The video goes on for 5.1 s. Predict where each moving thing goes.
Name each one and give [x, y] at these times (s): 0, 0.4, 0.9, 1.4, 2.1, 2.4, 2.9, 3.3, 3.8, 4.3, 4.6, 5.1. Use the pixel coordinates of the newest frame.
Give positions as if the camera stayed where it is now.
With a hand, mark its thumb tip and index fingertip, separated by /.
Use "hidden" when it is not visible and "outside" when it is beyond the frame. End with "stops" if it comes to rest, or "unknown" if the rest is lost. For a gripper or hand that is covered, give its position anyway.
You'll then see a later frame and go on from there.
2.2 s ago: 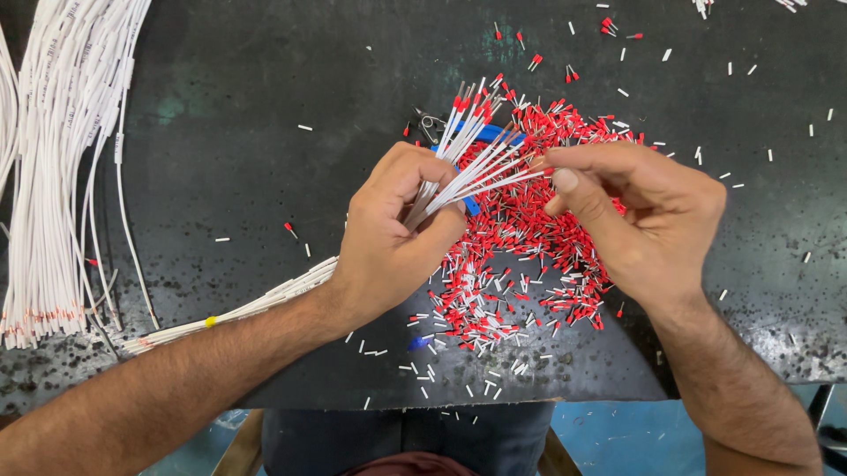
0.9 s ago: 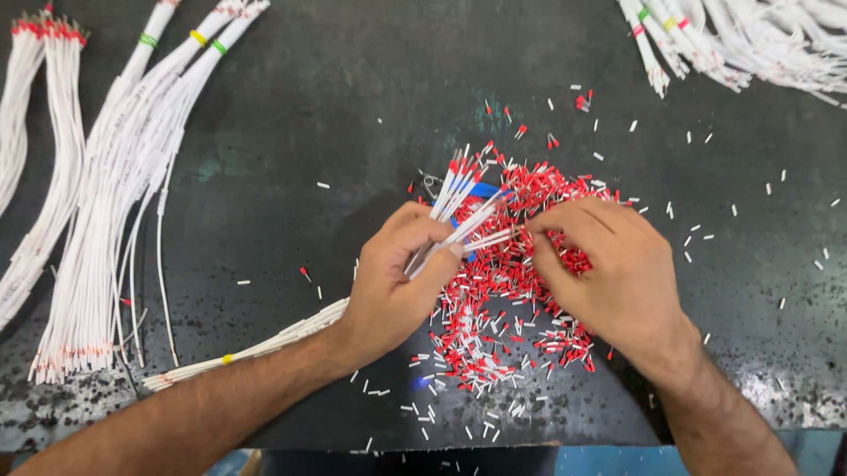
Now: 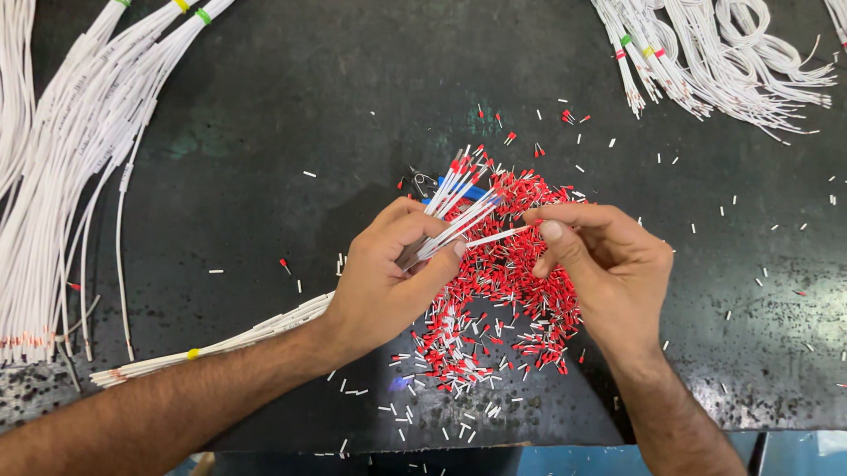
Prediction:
small red wire ferrule: hidden hidden [535, 231] [517, 244] [505, 218] [504, 213] [502, 212] [501, 211] [501, 211] hidden hidden hidden
small red wire ferrule: hidden hidden hidden hidden hidden hidden [538, 231] [539, 234] [516, 240] hidden hidden hidden
left hand: [457, 253]/[457, 249] [443, 266]/[450, 250] [444, 269]/[448, 254] [443, 268]/[444, 254] [448, 270]/[441, 259] [450, 259]/[443, 256] [452, 258]/[443, 257] [453, 255]/[444, 255] [450, 257]/[446, 251] [454, 259]/[451, 258] [458, 256]/[459, 249] [458, 262]/[458, 252]
right hand: [551, 227]/[544, 213] [556, 223]/[552, 207] [552, 231]/[547, 217] [529, 245]/[523, 231] [506, 261]/[493, 240] [531, 230]/[521, 205] [556, 232]/[551, 218] [554, 238]/[552, 223] [524, 254]/[530, 211] [489, 273]/[490, 259] [520, 241]/[526, 225] [550, 244]/[556, 211]

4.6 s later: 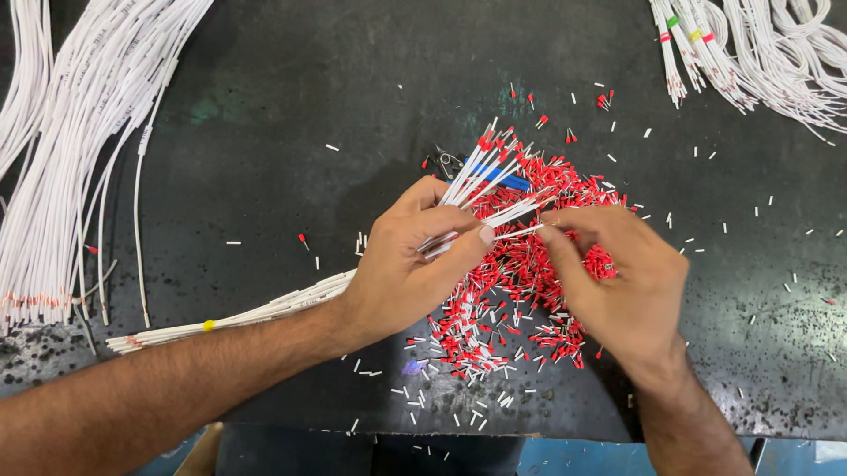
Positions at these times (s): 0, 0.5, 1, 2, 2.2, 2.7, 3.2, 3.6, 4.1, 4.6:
white wire bundle with yellow band: [339, 283] [339, 282] [340, 281] [338, 282] [337, 283] [337, 282] [340, 284] [349, 292] [355, 297] [358, 295]
small red wire ferrule: hidden hidden [573, 220] [557, 232] [557, 225] hidden hidden hidden hidden hidden
right hand: [548, 228]/[556, 212] [580, 233]/[589, 200] [588, 226]/[580, 212] [568, 235]/[557, 219] [578, 231]/[573, 200] [606, 213]/[602, 200] [558, 222]/[564, 211] [563, 237]/[566, 215] [571, 221]/[577, 207] [584, 253]/[577, 222]

